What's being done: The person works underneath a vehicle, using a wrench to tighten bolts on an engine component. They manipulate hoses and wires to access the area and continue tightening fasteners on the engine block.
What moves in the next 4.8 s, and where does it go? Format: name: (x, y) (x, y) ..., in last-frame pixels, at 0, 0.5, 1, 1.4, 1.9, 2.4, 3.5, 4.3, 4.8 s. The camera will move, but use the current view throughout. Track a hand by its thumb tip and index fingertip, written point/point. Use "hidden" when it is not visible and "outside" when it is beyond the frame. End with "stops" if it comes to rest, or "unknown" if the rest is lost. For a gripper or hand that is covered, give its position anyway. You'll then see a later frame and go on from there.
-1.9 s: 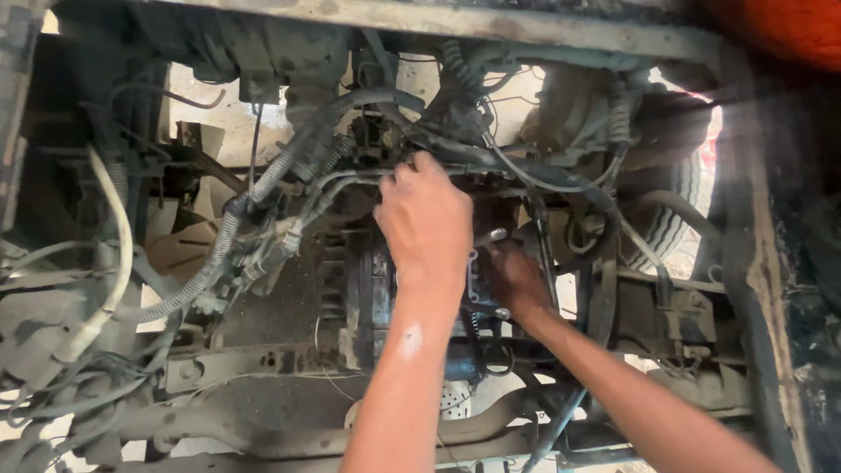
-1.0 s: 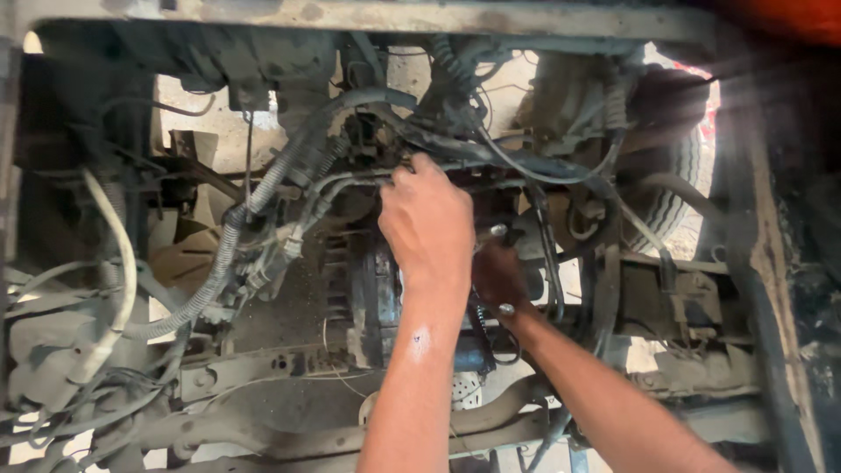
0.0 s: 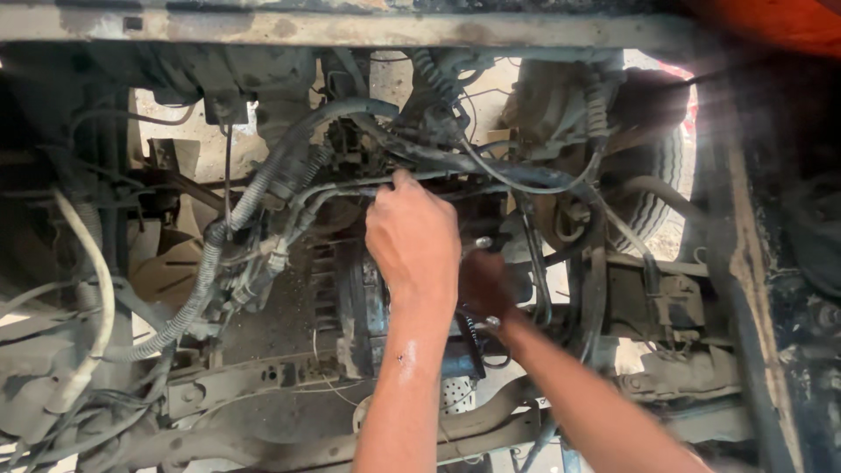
right hand: (456, 266)/(458, 266) (466, 262)/(469, 269) (448, 275)/(453, 276) (448, 278)/(455, 278) (456, 261)/(458, 273) (462, 253)/(463, 256) (462, 246)/(458, 251) (479, 244)/(475, 266) (478, 254)/(479, 261)

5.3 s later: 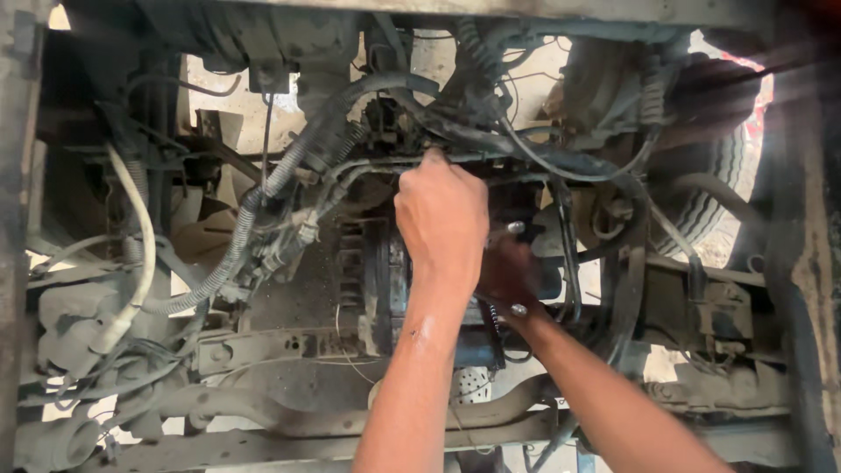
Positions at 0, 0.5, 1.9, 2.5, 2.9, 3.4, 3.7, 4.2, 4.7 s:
left hand: (450, 163)/(446, 173) (449, 164)/(446, 172) (451, 164)/(449, 170) (452, 162)/(449, 170) (450, 161)/(448, 167) (453, 164)/(450, 170) (453, 157)/(460, 168) (458, 156)/(464, 166) (450, 156)/(452, 168)
right hand: (483, 250)/(487, 252) (473, 250)/(477, 255) (476, 242)/(477, 254) (474, 242)/(481, 256) (476, 243)/(476, 252) (483, 231)/(476, 237) (487, 234)/(481, 244) (487, 230)/(491, 252) (485, 235)/(492, 251)

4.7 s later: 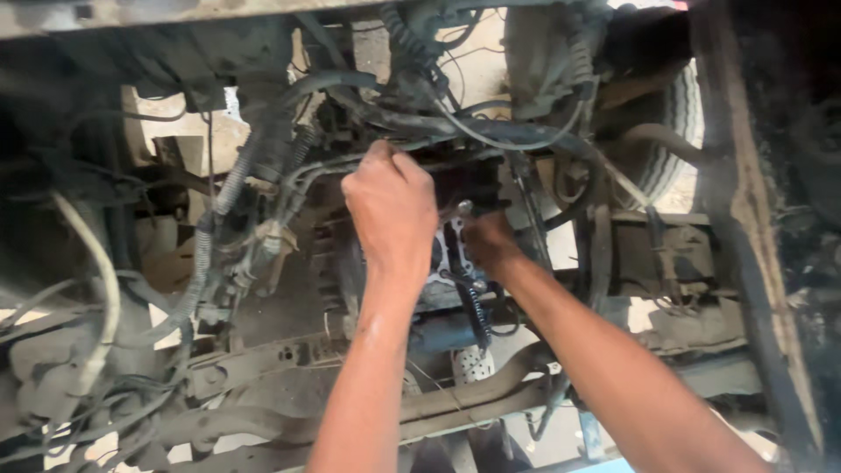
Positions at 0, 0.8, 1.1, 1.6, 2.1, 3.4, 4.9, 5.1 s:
right hand: (459, 219)/(468, 235) (468, 223)/(471, 236) (466, 220)/(473, 225) (469, 220)/(472, 237) (467, 233)/(467, 244) (469, 223)/(476, 236) (465, 220)/(447, 225) (453, 225)/(457, 225)

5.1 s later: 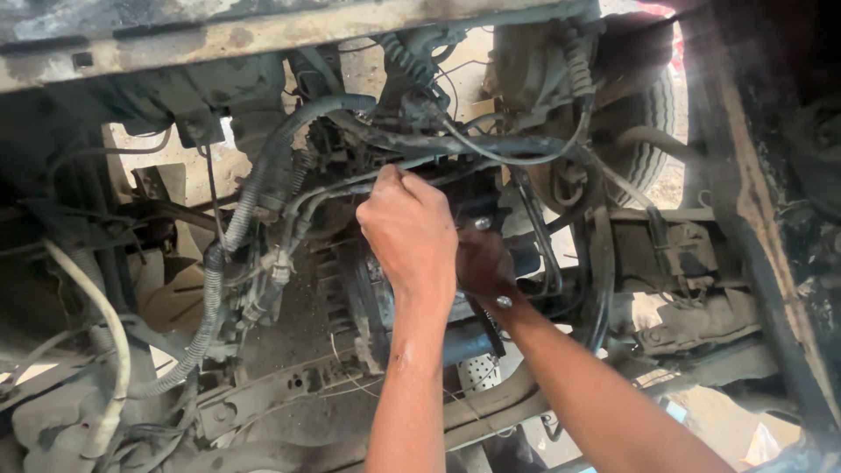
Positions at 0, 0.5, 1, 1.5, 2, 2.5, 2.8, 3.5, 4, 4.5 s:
right hand: (458, 237)/(461, 236) (448, 243)/(455, 249) (469, 245)/(472, 258) (466, 221)/(468, 248) (465, 230)/(457, 234) (467, 241)/(469, 242) (464, 237)/(467, 242) (464, 234)/(476, 247) (469, 256)/(465, 253) (458, 248)/(455, 246)

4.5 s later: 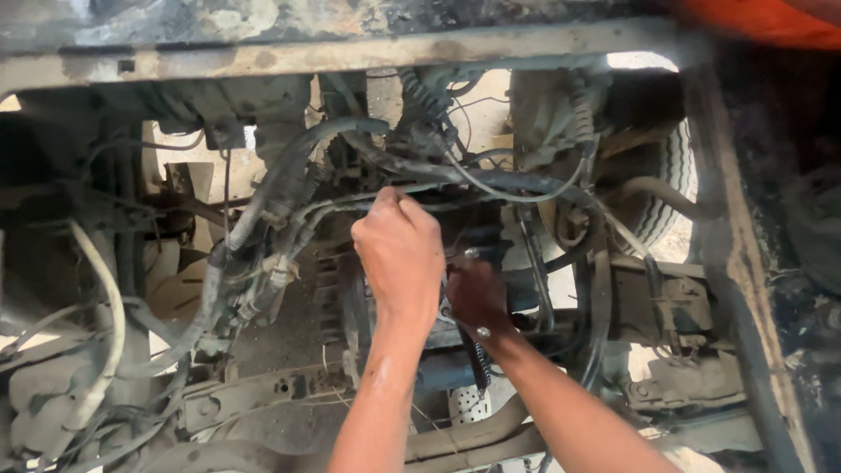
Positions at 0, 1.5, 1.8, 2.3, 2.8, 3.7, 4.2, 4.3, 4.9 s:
metal socket wrench: hidden (478, 262) (483, 265) (478, 261) (474, 258) (472, 233) (456, 254) (455, 252) (446, 236)
left hand: (401, 198)/(409, 206) (399, 202)/(406, 213) (394, 202)/(402, 211) (394, 201)/(403, 218) (396, 197)/(407, 211) (375, 283)/(361, 267) (370, 280)/(362, 263) (367, 281)/(361, 263) (351, 267)/(343, 254)
right hand: (454, 271)/(452, 269) (483, 262)/(478, 267) (488, 264)/(492, 267) (477, 259)/(478, 269) (476, 263)/(476, 260) (470, 243)/(485, 243) (450, 248)/(463, 267) (443, 245)/(459, 266) (452, 249)/(446, 236)

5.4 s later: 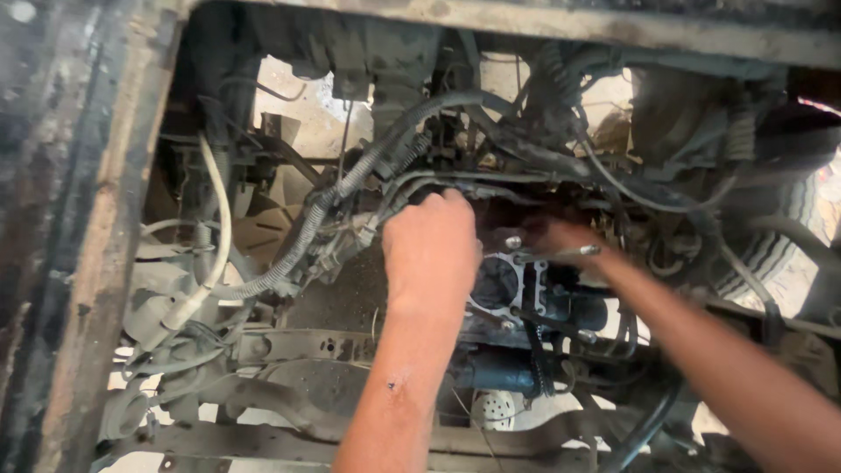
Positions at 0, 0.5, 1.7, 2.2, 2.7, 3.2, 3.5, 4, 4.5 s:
metal socket wrench: hidden hidden hidden hidden (547, 235) (568, 293) (540, 401) (478, 382) (481, 391)
small metal spanner: hidden hidden hidden hidden hidden hidden (497, 376) (454, 333) hidden
left hand: (471, 239)/(447, 219) (456, 235)/(439, 218) (461, 233)/(449, 220) (458, 229)/(451, 225) (469, 240)/(447, 220) (446, 273)/(440, 270) (519, 378)/(489, 411) (482, 345)/(470, 346) (432, 257)/(441, 236)
right hand: (528, 247)/(524, 229) (528, 244)/(532, 239) (534, 246)/(533, 241) (547, 233)/(550, 224) (534, 235)/(533, 225) (582, 324)/(574, 313) (546, 404)/(549, 422) (474, 381)/(477, 381) (493, 411)/(492, 389)

